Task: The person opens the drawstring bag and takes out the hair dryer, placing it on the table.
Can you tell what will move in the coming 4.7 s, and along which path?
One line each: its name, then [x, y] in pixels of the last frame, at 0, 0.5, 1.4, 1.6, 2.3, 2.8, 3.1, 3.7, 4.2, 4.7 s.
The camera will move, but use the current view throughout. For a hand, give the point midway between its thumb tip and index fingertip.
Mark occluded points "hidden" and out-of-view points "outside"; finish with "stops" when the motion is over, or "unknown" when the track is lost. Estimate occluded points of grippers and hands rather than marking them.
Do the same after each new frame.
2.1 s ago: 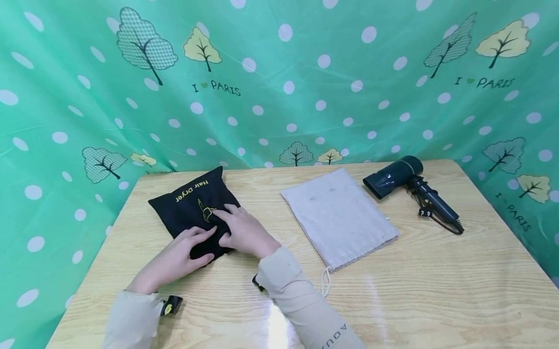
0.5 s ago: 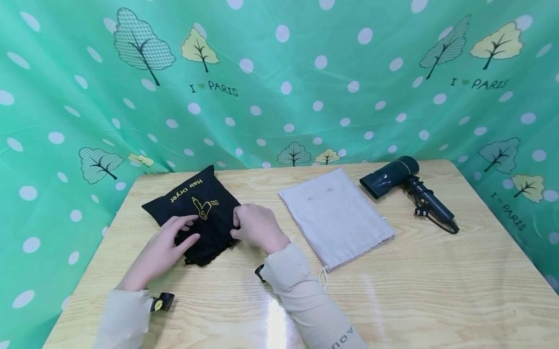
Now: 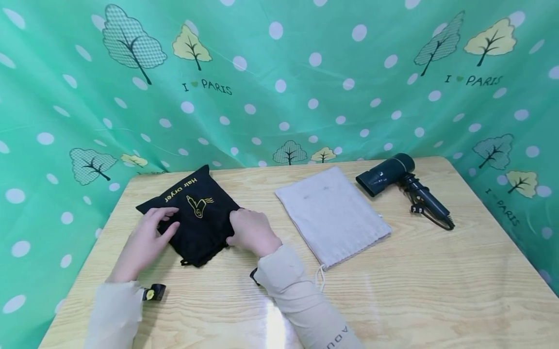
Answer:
left hand: [172, 217] [149, 206] [139, 209] [140, 211] [137, 215] [133, 217] stops
right hand: [227, 235] [221, 232] [221, 232] [221, 231] [227, 230] [234, 229] [238, 227] [232, 223] stops

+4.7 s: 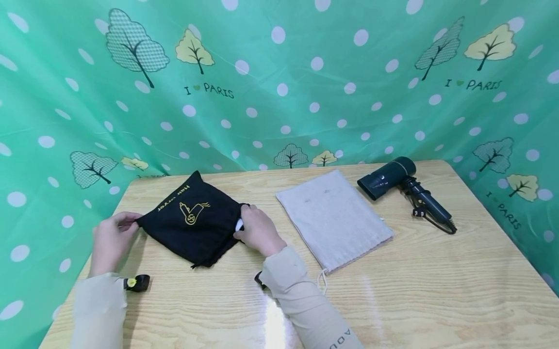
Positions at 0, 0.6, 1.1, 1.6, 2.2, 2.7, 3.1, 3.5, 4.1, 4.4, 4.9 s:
white hair dryer: [239, 225] [240, 224] [244, 221] [244, 222] [244, 221] [250, 220] [245, 219] [241, 220] [245, 220] stops
left hand: [131, 220] [133, 221] [131, 222] [146, 214] [154, 223] [157, 224] [162, 216] [165, 214] [164, 217] [162, 218] [166, 213]
right hand: [233, 225] [234, 228] [244, 227] [240, 224] [240, 222] [250, 221] [244, 221] [238, 222] [243, 221] [248, 224] [248, 223]

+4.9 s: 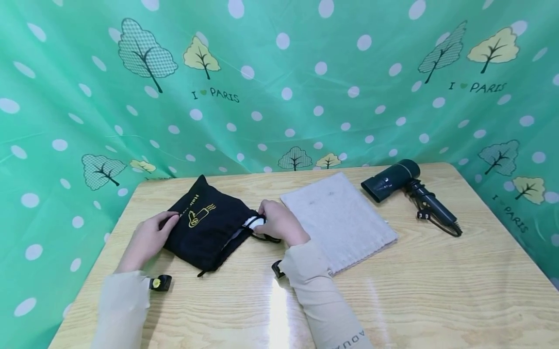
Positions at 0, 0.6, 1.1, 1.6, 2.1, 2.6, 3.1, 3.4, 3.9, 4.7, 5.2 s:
black drawstring bag: [205, 222] [204, 222] [205, 223] [208, 223] [207, 222] [203, 223] [198, 222] [200, 222] [202, 223] [202, 223] [196, 229]
left hand: [172, 215] [184, 213] [186, 216] [184, 216] [187, 218] [190, 215] [185, 215] [187, 216] [187, 216] [189, 215] [188, 210]
right hand: [252, 224] [250, 225] [257, 225] [265, 226] [258, 224] [251, 222] [247, 223] [250, 225] [258, 229] [254, 227] [251, 220]

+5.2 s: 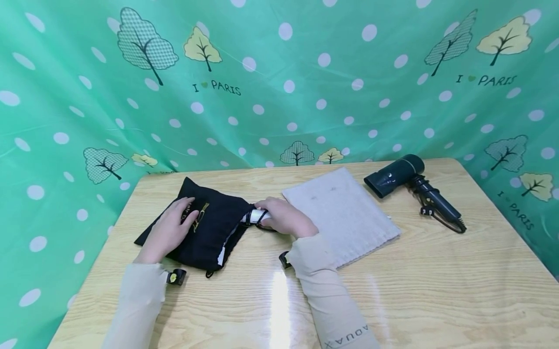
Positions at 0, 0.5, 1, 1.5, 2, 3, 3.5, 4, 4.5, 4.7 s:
right hand: [252, 216] [251, 211] [252, 214] [256, 219] [265, 226] [245, 220] [245, 221] [252, 225] [255, 223] [252, 218]

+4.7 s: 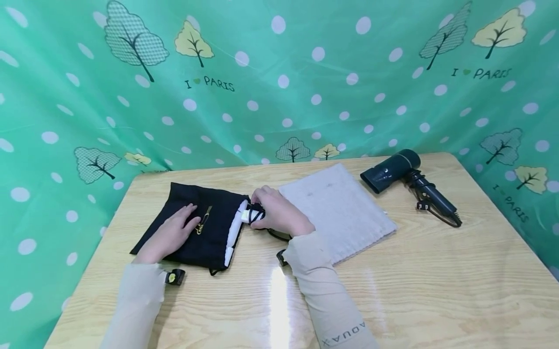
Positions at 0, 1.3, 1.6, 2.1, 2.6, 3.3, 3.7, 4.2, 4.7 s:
black drawstring bag: [190, 226] [189, 224] [190, 225] [191, 224] [191, 225] [188, 234] stops
left hand: [193, 213] [200, 214] [199, 214] [199, 214] [199, 214] [206, 209] [205, 212] stops

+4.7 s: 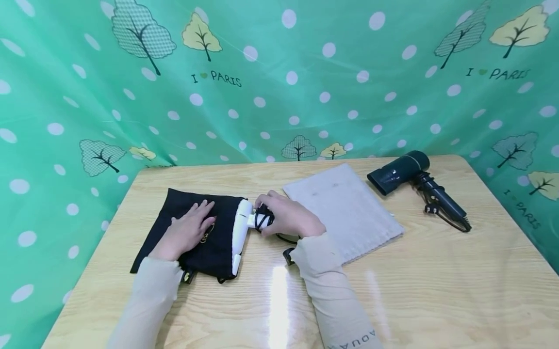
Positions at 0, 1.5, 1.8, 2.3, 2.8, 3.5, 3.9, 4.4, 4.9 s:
black drawstring bag: [190, 234] [189, 234] [190, 234] [189, 233] [188, 232] [183, 228] [178, 226] stops
white hair dryer: [243, 223] [247, 224] [249, 223] [252, 221] [251, 222] [250, 219] [251, 216] stops
left hand: [208, 210] [199, 213] [196, 212] [192, 214] [204, 220] [197, 221] [194, 220] [191, 220] [202, 217]
right hand: [253, 222] [264, 231] [265, 225] [268, 222] [253, 215] [259, 207] [262, 205] [264, 201] [264, 209]

